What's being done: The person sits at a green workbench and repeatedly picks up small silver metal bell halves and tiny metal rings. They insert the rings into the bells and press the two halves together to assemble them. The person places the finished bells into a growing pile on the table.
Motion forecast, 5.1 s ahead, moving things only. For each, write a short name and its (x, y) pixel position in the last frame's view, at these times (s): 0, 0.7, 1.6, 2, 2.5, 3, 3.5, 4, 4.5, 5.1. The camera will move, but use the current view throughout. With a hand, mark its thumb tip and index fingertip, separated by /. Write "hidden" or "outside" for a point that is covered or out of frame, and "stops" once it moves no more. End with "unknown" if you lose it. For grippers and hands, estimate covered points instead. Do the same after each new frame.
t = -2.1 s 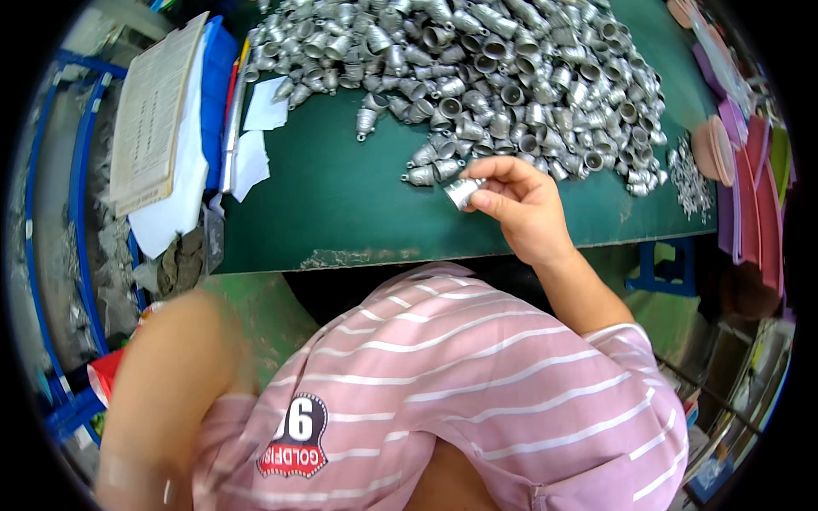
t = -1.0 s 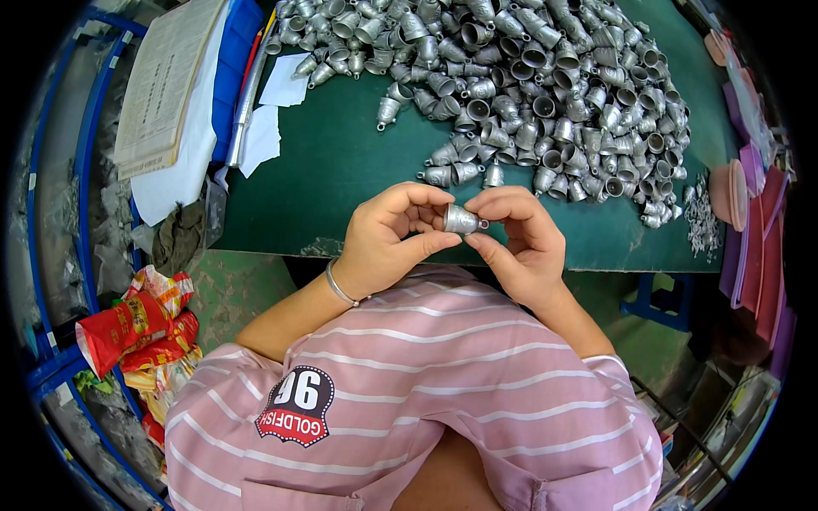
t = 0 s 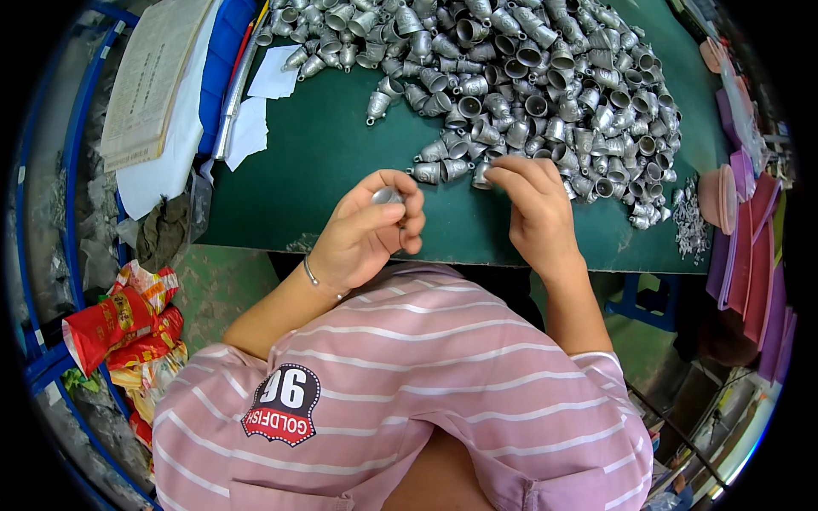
small silver bell: (387, 198) (404, 218) (398, 222) (396, 228) (379, 215) (383, 223) (385, 229) (382, 225) (381, 231) (291, 301)
small silver bell: (483, 175) (448, 215) (443, 217) (442, 221) (394, 189) (389, 206) (398, 215) (393, 207) (392, 210) (302, 293)
small silver bell: (455, 169) (455, 169) (455, 169) (455, 169) (455, 169) (449, 188) (443, 213) (440, 209) (432, 217) (303, 272)
left hand: (398, 200)/(413, 184) (439, 235)/(439, 198) (435, 237)/(433, 200) (437, 240)/(433, 208) (376, 188)/(407, 166) (424, 218)/(422, 191) (432, 235)/(431, 204) (431, 233)/(424, 199) (430, 235)/(425, 204) (296, 275)/(324, 260)
right hand: (515, 190)/(498, 174) (458, 223)/(450, 202) (462, 215)/(448, 205) (455, 233)/(461, 195) (499, 178)/(498, 166) (460, 205)/(460, 180) (457, 225)/(448, 197) (451, 224)/(451, 192) (451, 227)/(449, 205) (448, 183)/(438, 162)

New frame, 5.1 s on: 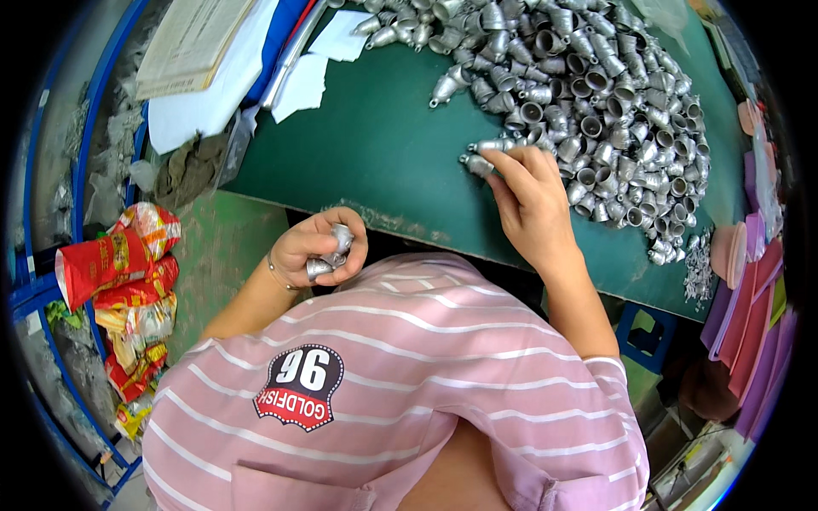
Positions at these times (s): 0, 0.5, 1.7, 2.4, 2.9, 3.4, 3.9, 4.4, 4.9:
small silver bell: (478, 165) (478, 182) (476, 210) (472, 202) (473, 200) (468, 208) (409, 175) (428, 191) (430, 192)
small silver bell: (489, 147) (489, 147) (489, 147) (489, 147) (489, 147) (489, 147) (484, 145) (476, 187) (480, 198)
left hand: (328, 240)/(360, 231) (416, 165)/(442, 166) (465, 235)/(471, 202) (458, 226)/(463, 186) (462, 221)/(460, 182) (460, 214)/(463, 186) (437, 185)/(435, 171) (462, 204)/(461, 174) (456, 189)/(466, 203)
right hand: (498, 180)/(493, 157) (503, 196)/(485, 170) (492, 202)/(490, 206) (490, 211)/(495, 204) (491, 212)/(497, 203) (482, 211)/(485, 210) (492, 162)/(485, 139) (491, 185)/(487, 179) (497, 177)/(496, 189)

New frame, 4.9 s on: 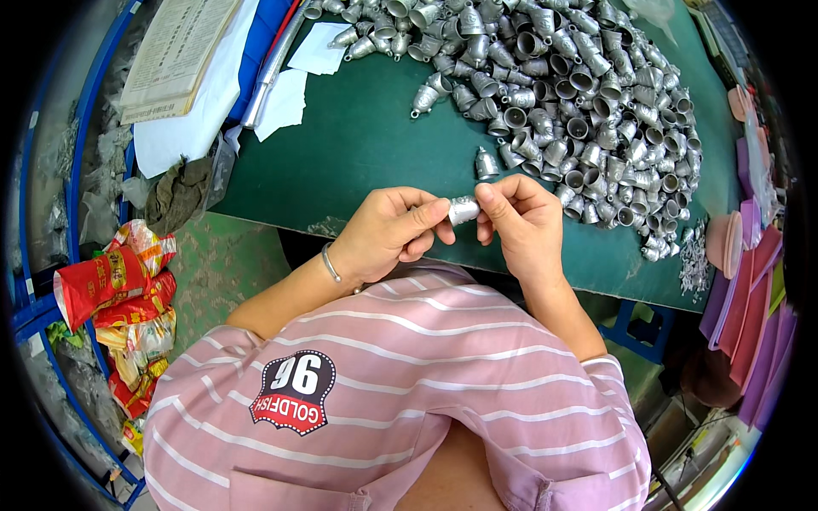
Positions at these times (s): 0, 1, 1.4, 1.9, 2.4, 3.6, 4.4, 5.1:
small silver bell: (412, 207) (414, 208) (407, 211) (397, 227) hidden (410, 199) hidden hidden
small silver bell: (463, 211) (452, 211) (444, 219) (423, 213) (404, 207) (395, 210) (294, 235) hidden
small silver bell: (486, 164) (486, 164) (486, 164) (480, 176) (458, 213) (455, 205) (316, 236) hidden
small silver bell: (510, 156) (510, 156) (510, 156) (510, 156) (510, 156) (510, 156) (510, 156) (497, 178)
left hand: (439, 202)/(451, 214) (445, 230)/(442, 194) (443, 236)/(441, 197) (402, 186)/(416, 189) (442, 210)/(446, 201) (442, 222)/(438, 192) (297, 242)/(336, 217) (420, 200)/(427, 193)
right hand: (480, 187)/(480, 199) (475, 216)/(471, 208) (487, 204)/(486, 198) (494, 185)/(484, 164) (461, 219)/(464, 200) (467, 218)/(466, 200) (519, 177)/(521, 162) (507, 187)/(505, 168)

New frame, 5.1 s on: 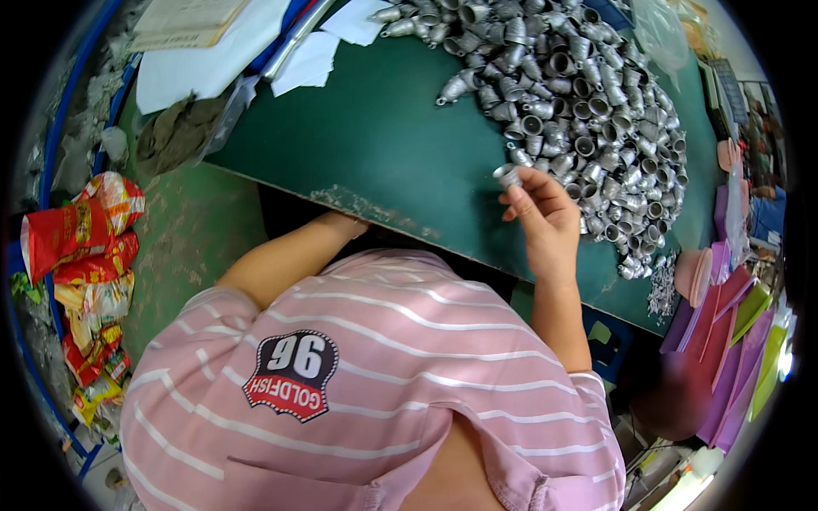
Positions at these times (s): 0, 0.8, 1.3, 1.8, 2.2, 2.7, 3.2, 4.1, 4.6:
small silver bell: (507, 176) (487, 194) (481, 194) (468, 192) (417, 175) (427, 189) (429, 193) (426, 186) (408, 171)
small silver bell: hidden (525, 157) (525, 157) (525, 157) (508, 163) (481, 185) (480, 192) (476, 188) (416, 145)
left hand: (415, 189)/(421, 183) (467, 201)/(473, 177) (468, 212)/(474, 172) (461, 207)/(471, 173) (448, 198)/(450, 165) (461, 208)/(460, 176) (466, 213)/(461, 186) (462, 211)/(462, 176) (418, 155)/(427, 131)
right hand: (514, 186)/(513, 170) (491, 206)/(503, 182) (488, 210)/(496, 191) (535, 178)/(540, 168) (501, 175)/(507, 155) (491, 197)/(495, 178) (494, 193)/(492, 188) (487, 203)/(497, 193) (486, 147)/(483, 132)

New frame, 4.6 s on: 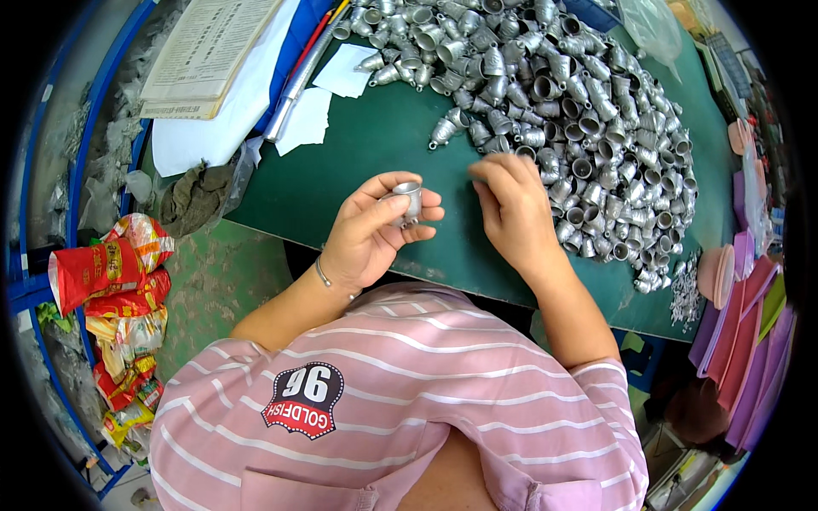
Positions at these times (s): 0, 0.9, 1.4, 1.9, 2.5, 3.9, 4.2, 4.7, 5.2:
small silver bell: (404, 221) (410, 231) (413, 236) (412, 234) (412, 242) hidden hidden hidden hidden
small silver bell: (406, 198) (423, 223) (430, 223) (430, 224) (428, 231) hidden hidden hidden hidden
small silver bell: (444, 130) (465, 218) (471, 226) (468, 226) (465, 234) hidden hidden hidden hidden
small silver bell: hidden hidden hidden hidden hidden (560, 200) (519, 213) (489, 234) (483, 237)
left hand: (412, 205)/(420, 179) (452, 233)/(451, 204) (456, 245)/(456, 213) (456, 243)/(455, 218) (456, 253)/(454, 222) (412, 253)/(411, 243) (393, 291)/(400, 280) (463, 221)/(477, 228) (466, 253)/(474, 219)
right hand: (482, 185)/(476, 171) (475, 230)/(489, 192) (484, 236)/(485, 223) (485, 238)/(489, 226) (477, 245)/(480, 227) (572, 208)/(571, 192) (518, 229)/(536, 202) (491, 247)/(513, 214) (490, 246)/(495, 228)

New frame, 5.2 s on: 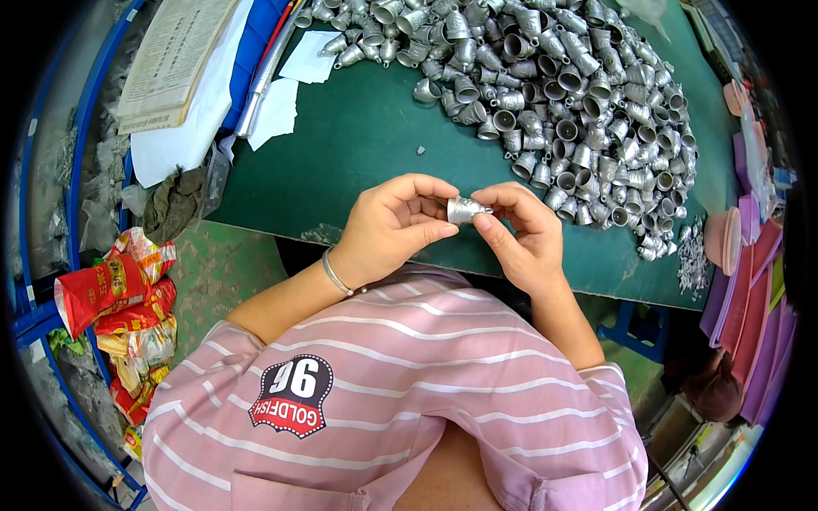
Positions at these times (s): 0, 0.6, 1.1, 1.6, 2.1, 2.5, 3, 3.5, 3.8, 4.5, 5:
small silver bell: (465, 211) (461, 213) (459, 218) (398, 199) (412, 207) (407, 205) (402, 207) (404, 208) stops
small silver bell: (524, 165) (524, 165) (524, 165) (525, 166) (452, 197) (455, 209) (456, 210) (453, 214) (455, 217) (462, 210) (457, 215)
left hand: (448, 229)/(454, 193) (448, 235)/(452, 203) (448, 234)/(446, 187) (427, 207)/(431, 177) (442, 214)/(439, 193) (435, 202)/(438, 193) (434, 196)/(448, 208) (436, 198)/(445, 218) (439, 201)/(445, 223) (446, 225)/(446, 196) (445, 231)/(443, 201)
right hand: (474, 220)/(477, 201) (475, 219)/(478, 202) (470, 224)/(473, 204) (527, 181)/(538, 161) (473, 208)/(472, 198) (464, 215)/(460, 196) (466, 208)/(464, 200) (465, 207)/(463, 207) (464, 205)/(464, 211) (468, 224)/(473, 199) (469, 225)/(467, 199)

